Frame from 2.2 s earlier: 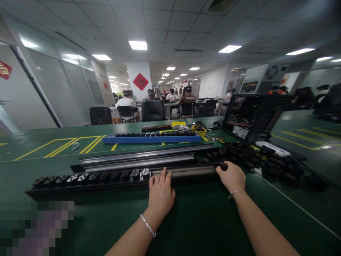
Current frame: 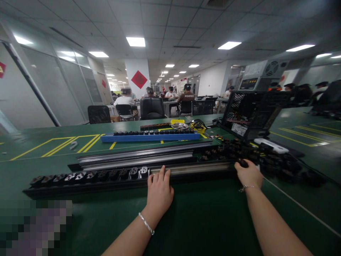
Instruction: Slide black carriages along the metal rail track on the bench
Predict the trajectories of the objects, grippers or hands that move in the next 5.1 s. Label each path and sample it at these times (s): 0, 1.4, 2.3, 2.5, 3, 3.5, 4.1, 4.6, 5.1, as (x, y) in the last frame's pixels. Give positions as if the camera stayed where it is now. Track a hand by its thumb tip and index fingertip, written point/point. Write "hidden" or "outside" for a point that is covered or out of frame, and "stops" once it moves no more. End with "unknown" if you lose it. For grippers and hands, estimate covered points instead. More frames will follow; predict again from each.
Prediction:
black carriage block: (243, 164) (269, 171) hidden hidden hidden hidden hidden hidden hidden
black carriage block: (144, 171) (144, 171) hidden hidden hidden hidden (152, 168) (156, 167) (160, 167)
left hand: (169, 185)/(170, 171) (171, 182)/(171, 169) (162, 172)/(155, 163) (162, 173)/(156, 163) (162, 173)/(158, 165) (163, 174)/(162, 169) (164, 175)/(158, 167) (166, 177)/(162, 169) (166, 178)/(165, 169)
right hand: (236, 163)/(241, 162) (261, 171)/(269, 172) (233, 161)/(233, 165) (220, 162)/(218, 165) (216, 164)/(215, 170) stops

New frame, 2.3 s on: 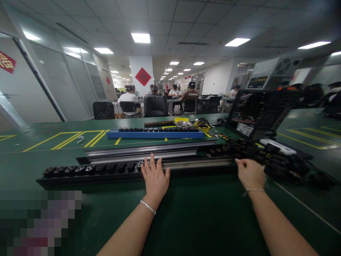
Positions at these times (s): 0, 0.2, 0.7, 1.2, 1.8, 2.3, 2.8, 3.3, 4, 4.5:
black carriage block: hidden hidden hidden hidden (157, 164) (161, 163) (165, 163) (165, 163) (168, 163) (170, 164)
left hand: (167, 168)/(160, 159) (167, 169)/(161, 160) (167, 169)/(163, 161) (168, 170)/(167, 165) (169, 171)/(162, 163) (171, 173)/(167, 165) (170, 174)/(170, 166) (170, 176)/(171, 166) (173, 177)/(174, 166) (173, 180)/(175, 166)
right hand: (238, 161)/(237, 165) (224, 161)/(222, 164) (221, 163)/(220, 168) (221, 163)/(220, 169) (221, 163)/(220, 169) (221, 163)/(220, 169) (221, 163)/(219, 169) (221, 163)/(220, 169) (221, 163)/(220, 170) (219, 163)/(215, 165)

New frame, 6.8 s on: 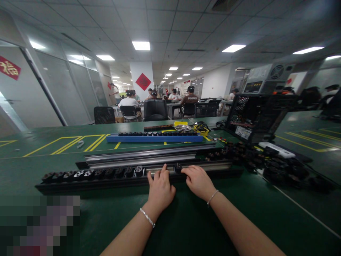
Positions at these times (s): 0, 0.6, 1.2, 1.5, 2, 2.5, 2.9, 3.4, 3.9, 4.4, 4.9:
black carriage block: (178, 167) (183, 167) (188, 167) (190, 167) (193, 167) (197, 167) (199, 166) (202, 166) (207, 163) (211, 164) (214, 165)
right hand: (188, 177)/(180, 173) (194, 177)/(186, 172) (198, 175)/(190, 171) (200, 175)/(192, 171) (205, 175)/(196, 172) (209, 175)/(199, 171) (212, 174)/(202, 171) (214, 173)/(205, 170) (209, 168)/(209, 172) (206, 164)/(209, 160) (209, 164)/(211, 163)

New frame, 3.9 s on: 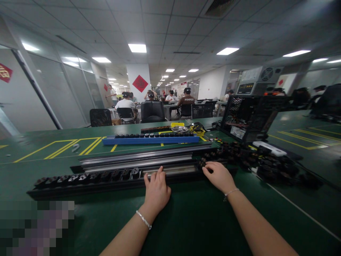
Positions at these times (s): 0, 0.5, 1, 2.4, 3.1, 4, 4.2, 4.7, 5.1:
black carriage block: (202, 164) (207, 164) (210, 165) (225, 163) (230, 163) (233, 164) (236, 164) (240, 163) hidden
right hand: (204, 168)/(205, 172) (202, 164)/(204, 161) (205, 164)/(207, 163) (220, 162)/(222, 162) (224, 161)/(227, 161) (227, 163)/(231, 161) (229, 163)/(234, 162) (232, 162)/(237, 162) unknown

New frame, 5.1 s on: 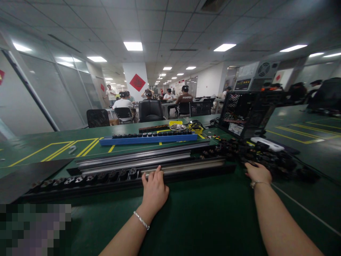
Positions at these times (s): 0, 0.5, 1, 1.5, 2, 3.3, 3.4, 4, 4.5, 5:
black carriage block: (133, 172) (133, 172) (133, 172) hidden hidden (142, 170) (143, 170) (147, 170) (149, 169) (151, 170)
left hand: (162, 185)/(164, 174) (162, 185)/(164, 174) (164, 184)/(165, 173) (146, 174)/(140, 168) (148, 175)/(143, 168) (152, 176)/(149, 168) (153, 176)/(150, 169) (154, 176)/(154, 169) (156, 177)/(155, 168) (157, 177)/(158, 169)

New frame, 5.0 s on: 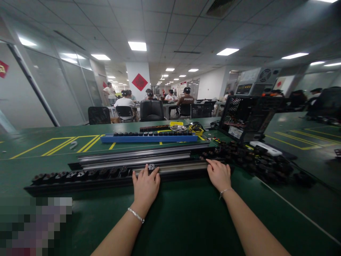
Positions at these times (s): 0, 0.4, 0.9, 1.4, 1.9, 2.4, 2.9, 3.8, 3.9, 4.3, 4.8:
black carriage block: (152, 167) (154, 167) (157, 166) (158, 167) (159, 167) (162, 167) (165, 167) (168, 167) (169, 167) (171, 167) (173, 166)
left hand: (157, 175)/(158, 167) (160, 176)/(160, 167) (161, 177)/(162, 168) (161, 178)/(163, 169) (161, 179)/(163, 171) (158, 181)/(160, 173) (159, 181)/(162, 174) (161, 182)/(165, 173) stops
right hand: (210, 165)/(206, 160) (211, 165)/(207, 160) (208, 165)/(205, 161) (208, 165)/(205, 162) (208, 166)/(205, 162) (201, 167)/(199, 163) (176, 180)/(171, 172) (179, 179)/(171, 172) (179, 179)/(171, 171) (181, 178)/(173, 171) (184, 178)/(176, 171)

